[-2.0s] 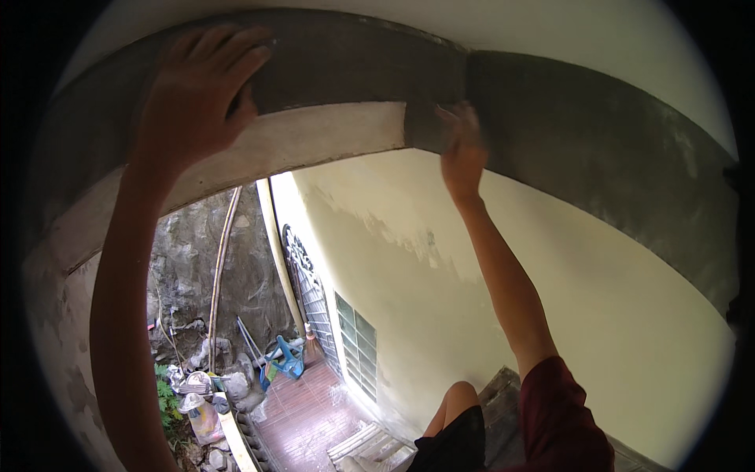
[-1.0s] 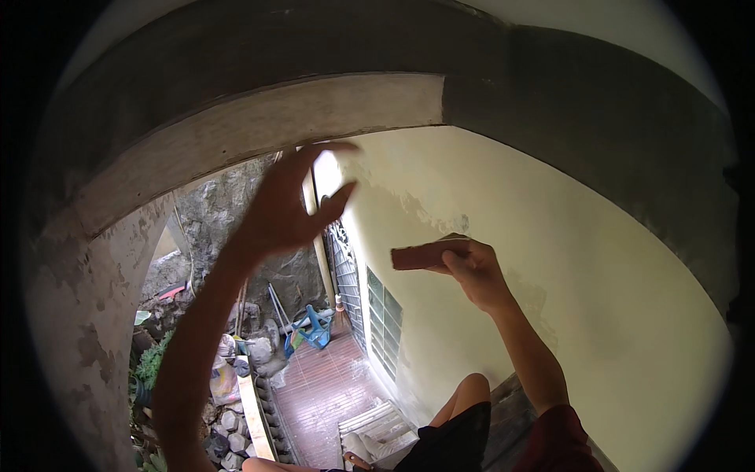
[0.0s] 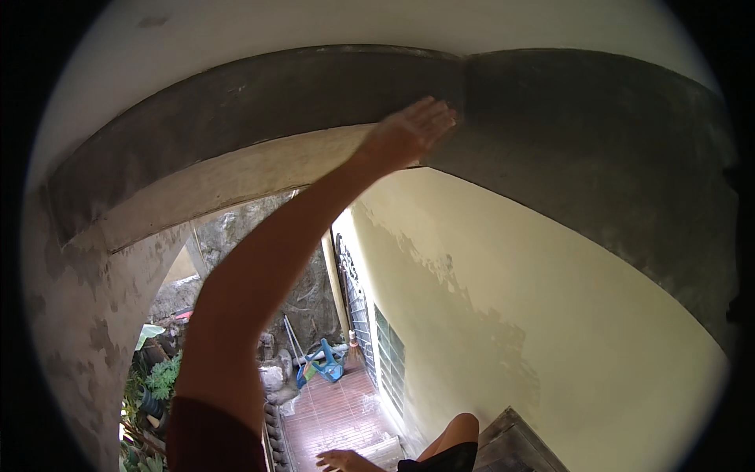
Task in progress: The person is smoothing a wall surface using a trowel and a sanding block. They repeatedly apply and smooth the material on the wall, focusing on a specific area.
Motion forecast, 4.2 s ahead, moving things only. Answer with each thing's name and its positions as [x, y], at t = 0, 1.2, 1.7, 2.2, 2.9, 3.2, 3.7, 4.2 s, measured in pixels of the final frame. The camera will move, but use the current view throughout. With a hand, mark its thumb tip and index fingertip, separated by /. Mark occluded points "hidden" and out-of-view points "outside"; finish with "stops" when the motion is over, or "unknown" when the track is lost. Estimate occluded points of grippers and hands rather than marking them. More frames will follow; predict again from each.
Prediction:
folded brown sandpaper sanding block: [446, 116] [421, 116] [263, 135] [374, 122] [281, 178] [362, 92] [307, 108] [324, 109]
left hand: [417, 136]/[451, 119] [385, 131]/[406, 123] [251, 152]/[282, 140] [345, 144]/[384, 127] [259, 209]/[291, 185] [333, 137]/[371, 107] [286, 148]/[324, 120] [298, 152]/[333, 121]
right hand: [324, 457]/[316, 455] [352, 450]/[348, 448] [356, 452]/[349, 450] [359, 454]/[355, 453] [359, 459]/[354, 457] [361, 459]/[357, 456] [360, 462]/[358, 459] [368, 459]/[367, 456]

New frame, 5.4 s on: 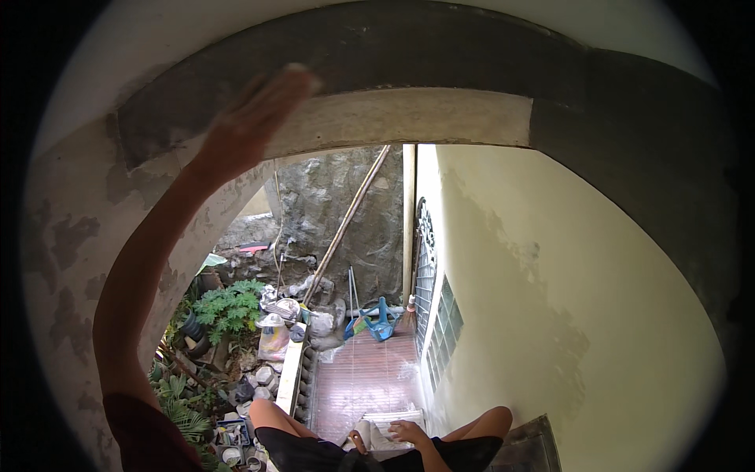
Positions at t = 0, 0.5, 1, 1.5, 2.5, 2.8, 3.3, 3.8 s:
folded brown sandpaper sanding block: [300, 79] [437, 45] [357, 64] [242, 88] [306, 91] [375, 75] [228, 116] [422, 153]
left hand: [278, 114]/[312, 86] [402, 81]/[445, 48] [327, 101]/[363, 72] [247, 130]/[259, 86] [308, 133]/[322, 92] [366, 117]/[384, 83] [238, 153]/[246, 116] [421, 195]/[434, 161]

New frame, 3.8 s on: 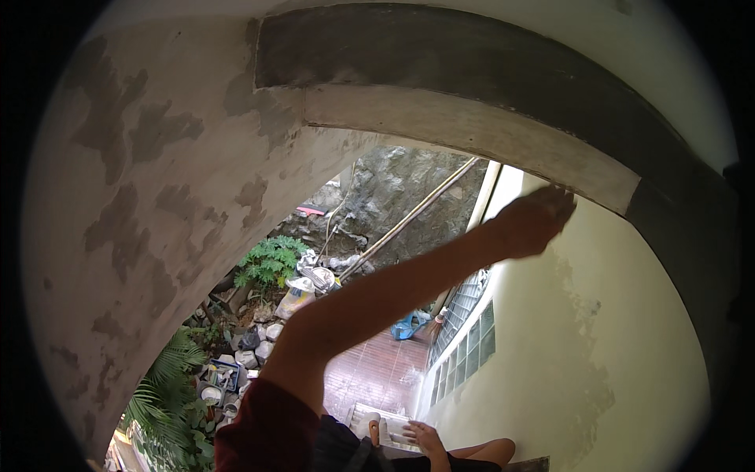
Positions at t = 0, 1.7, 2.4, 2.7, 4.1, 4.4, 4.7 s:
folded brown sandpaper sanding block: [559, 195] [404, 94] [369, 72] [354, 69] [344, 72] [378, 71] [375, 69]
left hand: [545, 229]/[566, 206] [324, 89]/[328, 40] [317, 91]/[326, 41] [314, 90]/[326, 40] unknown
right hand: [413, 423]/[410, 420] [416, 113]/[383, 95] [395, 92]/[352, 79] [361, 96]/[336, 80] [373, 87]/[343, 77] [386, 86]/[359, 76] [390, 87]/[363, 74]

